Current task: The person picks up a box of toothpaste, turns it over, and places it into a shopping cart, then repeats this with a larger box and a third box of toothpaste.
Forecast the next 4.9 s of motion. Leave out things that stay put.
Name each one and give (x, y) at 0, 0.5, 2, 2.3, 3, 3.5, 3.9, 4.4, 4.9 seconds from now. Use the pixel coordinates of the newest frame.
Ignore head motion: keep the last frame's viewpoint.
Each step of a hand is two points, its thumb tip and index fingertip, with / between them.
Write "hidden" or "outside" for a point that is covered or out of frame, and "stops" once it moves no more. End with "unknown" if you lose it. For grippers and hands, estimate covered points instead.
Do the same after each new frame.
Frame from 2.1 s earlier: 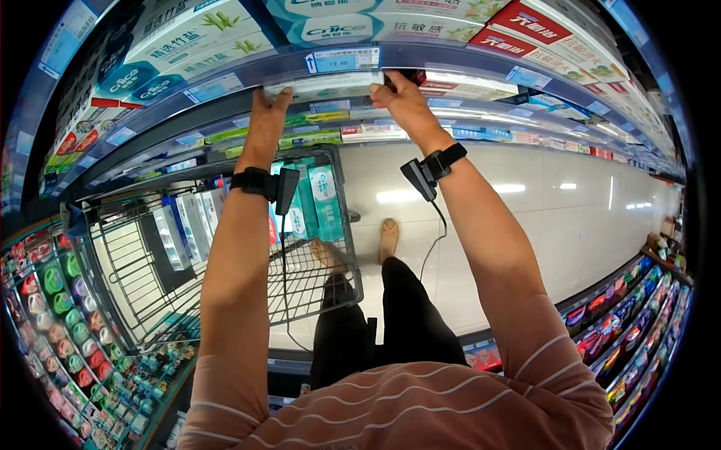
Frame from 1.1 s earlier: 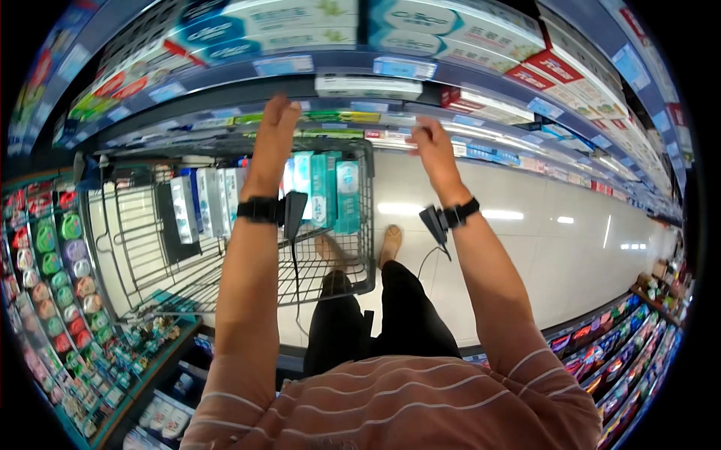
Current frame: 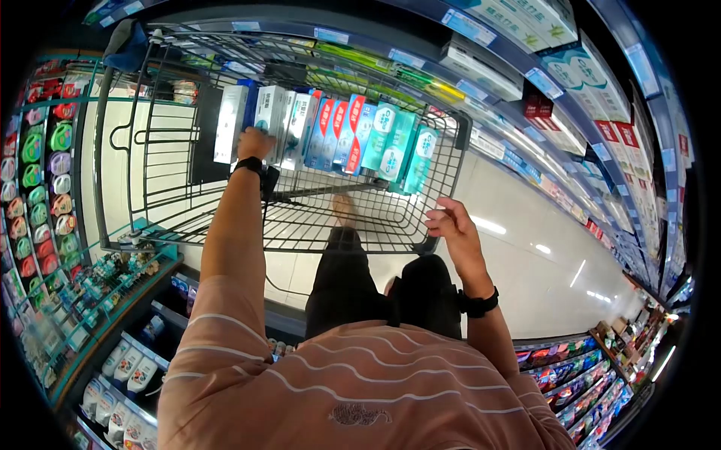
white Cnice toothpaste box: (268, 116) (364, 191) (407, 288) (401, 292) (513, 273) (539, 290) (527, 270) (479, 194) (503, 122)
left hand: (274, 139)/(252, 133) (329, 212)/(356, 198) (290, 226)/(324, 153) (338, 204)/(371, 163) (459, 287)/(465, 224) (509, 325)/(495, 278) (498, 300)/(469, 260) (422, 144)/(425, 124) (478, 95)/(465, 75)
right hand: (441, 214)/(437, 202) (500, 234)/(488, 215) (471, 300)/(415, 264) (476, 307)/(410, 279) (567, 274)/(547, 244) (589, 272)/(556, 263) (580, 253)/(538, 247) (533, 217)/(515, 194) (533, 149)/(533, 131)

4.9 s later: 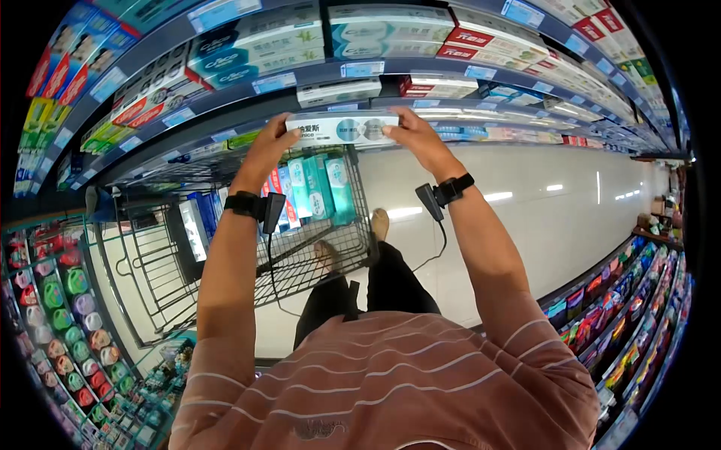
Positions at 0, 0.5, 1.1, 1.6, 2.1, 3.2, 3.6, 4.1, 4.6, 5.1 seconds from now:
white Cnice toothpaste box: (342, 129) (343, 99) (342, 95) (339, 95) (334, 85) stops
white Cnice toothpaste box: (193, 229) (193, 229) (193, 229) (193, 229) (193, 229) (193, 227) (250, 250) (393, 255) (392, 260) (359, 288)
left hand: (299, 130)/(294, 117) (309, 93)/(301, 99) (314, 82)/(304, 80) (310, 87)/(306, 83) (214, 186)/(204, 186) (191, 233)/(201, 232) (235, 266)/(258, 254) (348, 275)/(378, 257) (320, 294)/(340, 274) (283, 316)/(301, 292)
right hand: (386, 129)/(388, 111) (373, 100)/(377, 82) (371, 94)/(374, 83) (368, 94)/(375, 90) (372, 140)/(375, 124) (299, 224)/(302, 204) (302, 213)/(299, 187) (438, 200)/(419, 197) (452, 223)/(430, 218) (440, 266)/(409, 246)

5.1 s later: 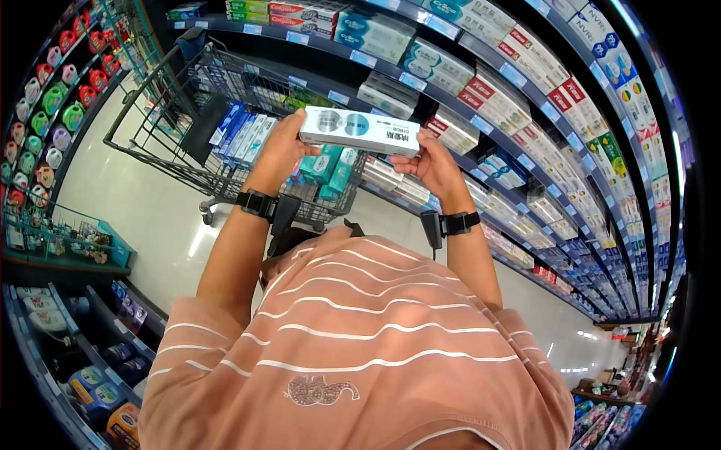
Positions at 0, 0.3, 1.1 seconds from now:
white Cnice toothpaste box: (359, 132) (360, 128) (354, 91)
left hand: (301, 110)/(318, 118) (301, 105)/(317, 112) (313, 51)/(330, 60)
right hand: (422, 134)/(404, 128) (421, 133)/(408, 123) (402, 114)/(381, 117)

